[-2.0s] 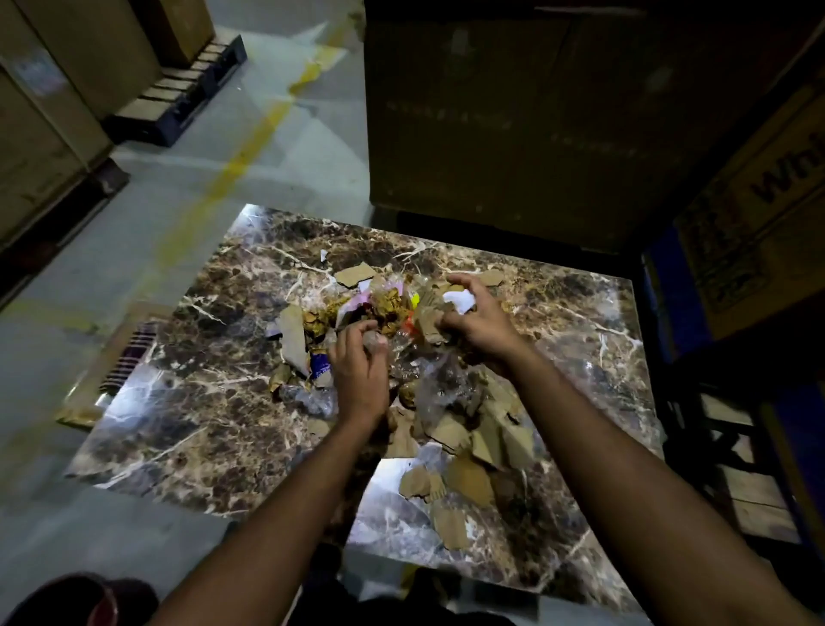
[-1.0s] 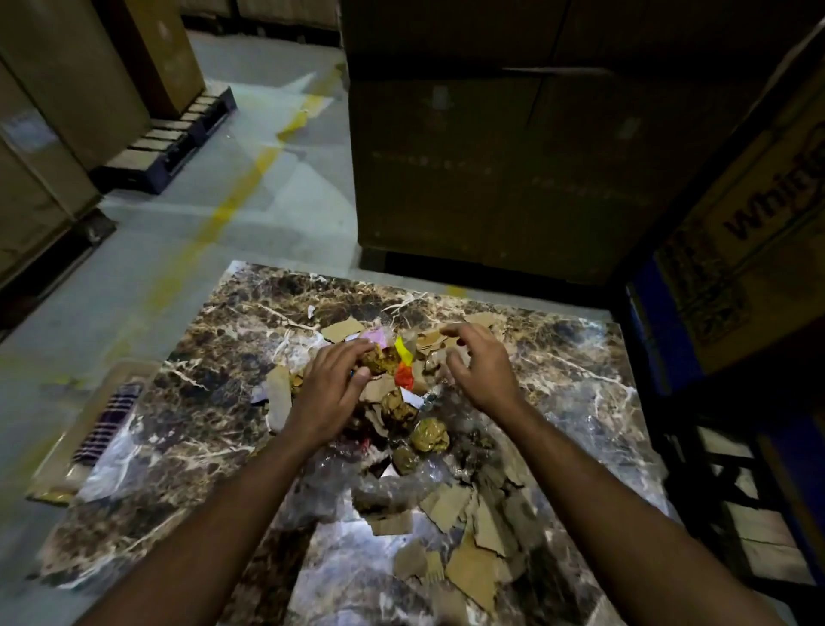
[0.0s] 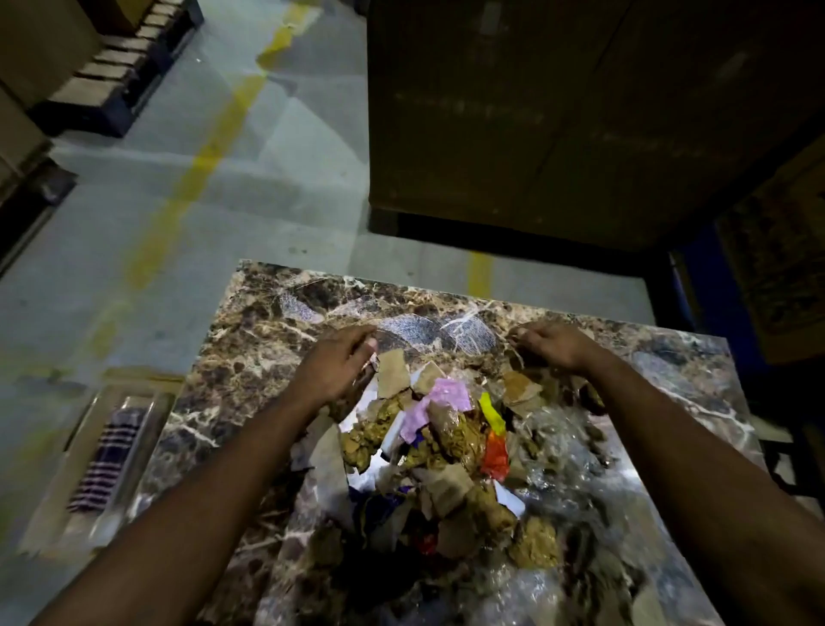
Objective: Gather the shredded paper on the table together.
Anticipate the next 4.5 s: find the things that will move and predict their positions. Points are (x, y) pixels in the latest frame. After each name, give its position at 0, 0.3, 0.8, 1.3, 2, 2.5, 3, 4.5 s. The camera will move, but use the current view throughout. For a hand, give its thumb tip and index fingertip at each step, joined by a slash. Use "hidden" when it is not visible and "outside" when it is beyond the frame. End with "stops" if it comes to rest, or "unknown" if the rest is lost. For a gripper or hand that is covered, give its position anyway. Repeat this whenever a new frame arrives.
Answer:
pile of shredded paper, cardboard and plastic scraps: (445, 478) (460, 491) (482, 510) (503, 533) (504, 547) (507, 561) (504, 523) (564, 589)
bunch of clear plastic wrap and crumpled paper: (561, 452) (561, 452) (561, 452) (561, 452) (561, 452) (561, 452) (561, 452) (663, 475)
left hand: (373, 342)/(376, 330) (400, 395)/(410, 379) (425, 394)/(437, 372) (306, 520)/(302, 477) (408, 580)/(362, 537) outside outside/(452, 621) (588, 619)/(639, 574)
right hand: (516, 332)/(519, 335) (535, 363)/(532, 362) (586, 395)/(574, 396) (762, 517)/(730, 487) (641, 583)/(655, 537) outside outside/(577, 607) (746, 599)/(762, 556)

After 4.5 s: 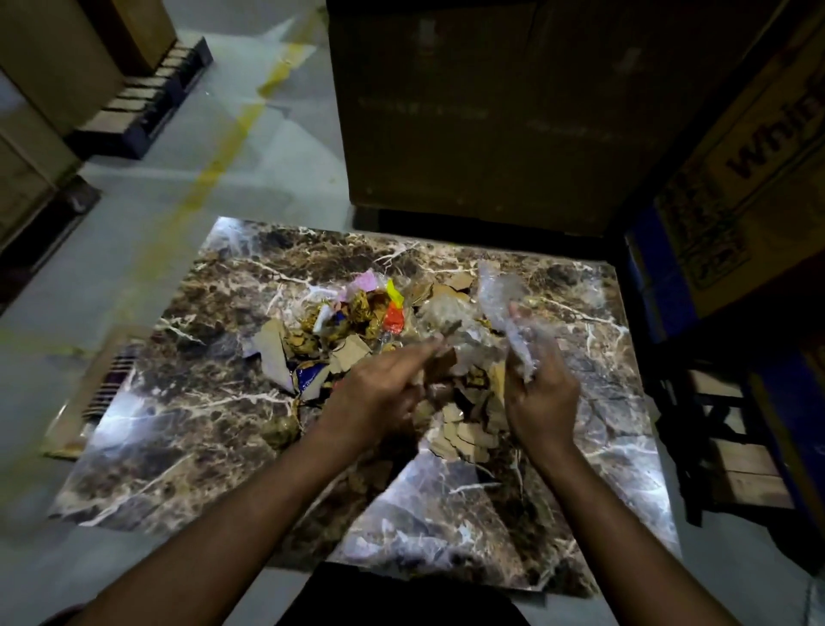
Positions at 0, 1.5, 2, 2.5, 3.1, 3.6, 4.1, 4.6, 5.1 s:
pile of shredded paper, cardboard and plastic scraps: (393, 355) (374, 344) (374, 362) (372, 358) (347, 350) (350, 351) (350, 342) (364, 340) (359, 333)
bunch of clear plastic wrap and crumpled paper: (496, 316) (409, 321) (411, 318) (411, 318) (396, 314) (405, 321) (400, 320) (407, 319) (412, 319)
left hand: (419, 388)/(435, 335) (358, 323)/(359, 297) (358, 528)/(327, 454) (337, 469)/(318, 413) (305, 439)/(309, 428) (297, 456)/(301, 449) (336, 310)/(328, 303) (350, 277)/(358, 267) (317, 267)/(330, 257)
right hand: (507, 352)/(520, 326) (424, 342)/(411, 319) (367, 515)/(378, 431) (392, 464)/(378, 431) (398, 328)/(407, 303) (355, 341)/(364, 291) (363, 336)/(372, 291) (403, 310)/(419, 260) (466, 246)/(460, 237)

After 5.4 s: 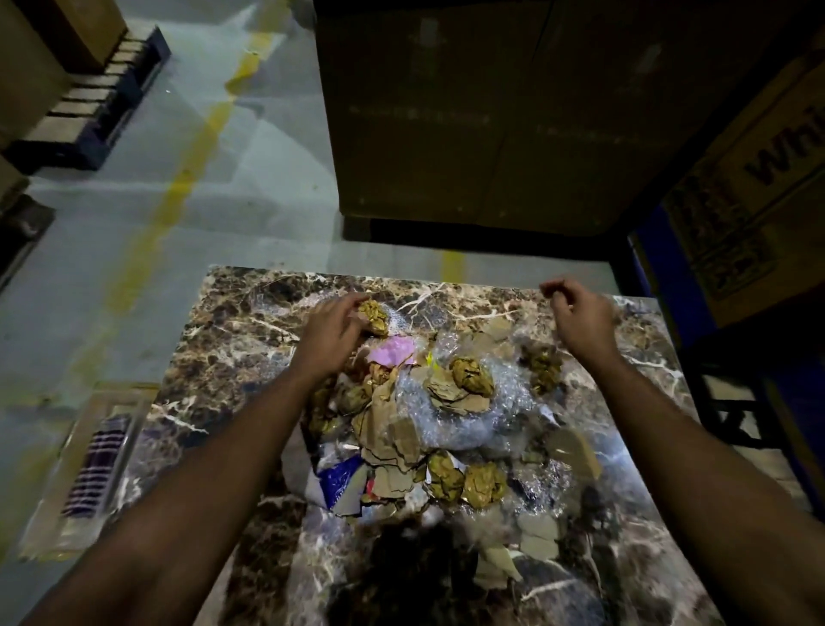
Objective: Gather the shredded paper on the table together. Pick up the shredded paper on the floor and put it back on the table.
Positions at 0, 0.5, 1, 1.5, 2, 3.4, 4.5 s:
pile of shredded paper, cardboard and plastic scraps: (432, 432) (437, 438) (434, 441) (447, 451) (453, 453) (443, 444) (443, 444)
left hand: (360, 315)/(368, 293) (360, 328)/(365, 306) (325, 535)/(309, 508) (439, 567)/(408, 525) (480, 611)/(418, 564) outside (384, 616)/(379, 589)
right hand: (558, 294)/(544, 284) (518, 361)/(496, 347) (595, 442)/(581, 421) (593, 518)/(604, 471) (579, 553)/(622, 469) outside (414, 598)/(409, 583)

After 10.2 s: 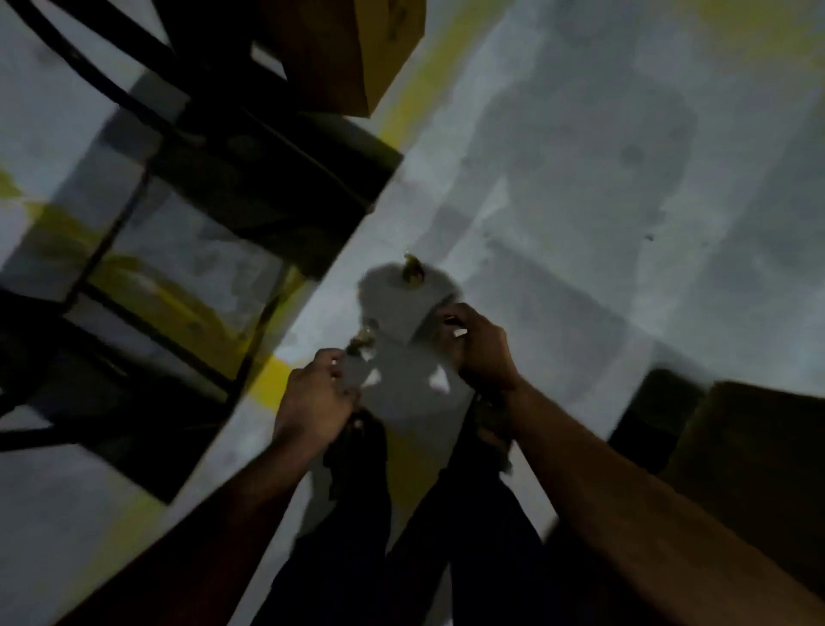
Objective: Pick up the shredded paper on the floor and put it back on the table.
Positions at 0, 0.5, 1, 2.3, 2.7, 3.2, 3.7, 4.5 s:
crumpled brown paper wad: (412, 270) (408, 267) (417, 247) hidden hidden hidden hidden hidden
crumpled clear and gold tape wad: (362, 341) (374, 333) (370, 280) hidden hidden hidden hidden hidden
left hand: (356, 393)/(344, 360) (376, 335)/(370, 328) (382, 283)/(372, 266) unknown
right hand: (437, 329)/(440, 316) (412, 294)/(407, 269) (421, 295)/(438, 244) unknown

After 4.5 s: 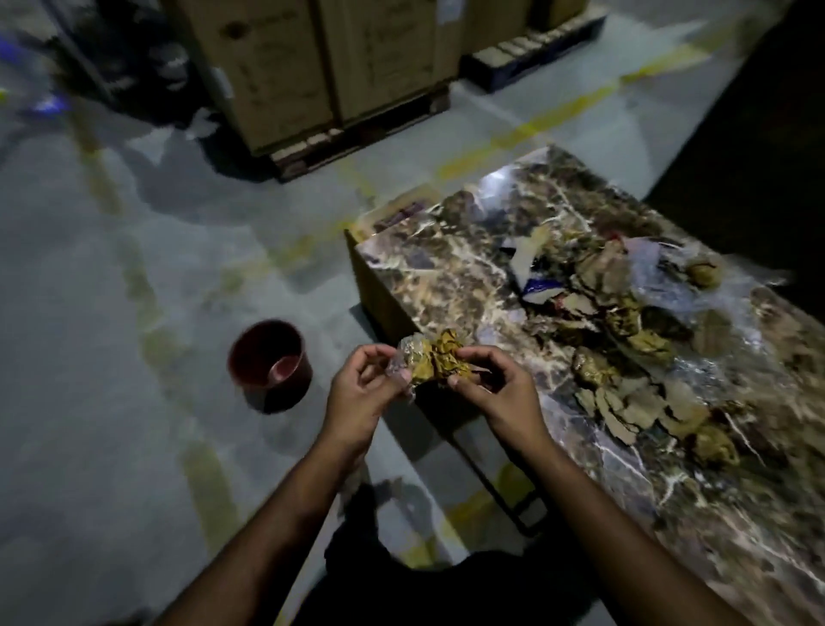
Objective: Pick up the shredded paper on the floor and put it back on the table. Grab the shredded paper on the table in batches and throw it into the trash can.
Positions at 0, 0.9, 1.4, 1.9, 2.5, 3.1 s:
pile of shredded paper, cardboard and plastic scraps: (632, 329) (606, 313) (609, 307) (612, 315) (614, 313) (623, 288)
crumpled brown paper wad: (449, 358) (681, 282) hidden hidden hidden hidden
crumpled clear and gold tape wad: (412, 360) (642, 256) hidden hidden hidden hidden
bunch of clear plastic wrap and crumpled paper: (690, 290) (690, 290) (679, 287) (674, 305) (667, 305) (678, 276)
left hand: (404, 375)/(396, 359) (648, 264)/(663, 250) (681, 263)/(709, 230) (694, 268)/(707, 251) (676, 281)/(690, 269) (688, 243)/(687, 244)
right hand: (450, 380)/(458, 356) (669, 289)/(686, 288) (676, 274)/(749, 262) (663, 276)/(733, 277) (658, 275)/(702, 273) (690, 229)/(699, 233)

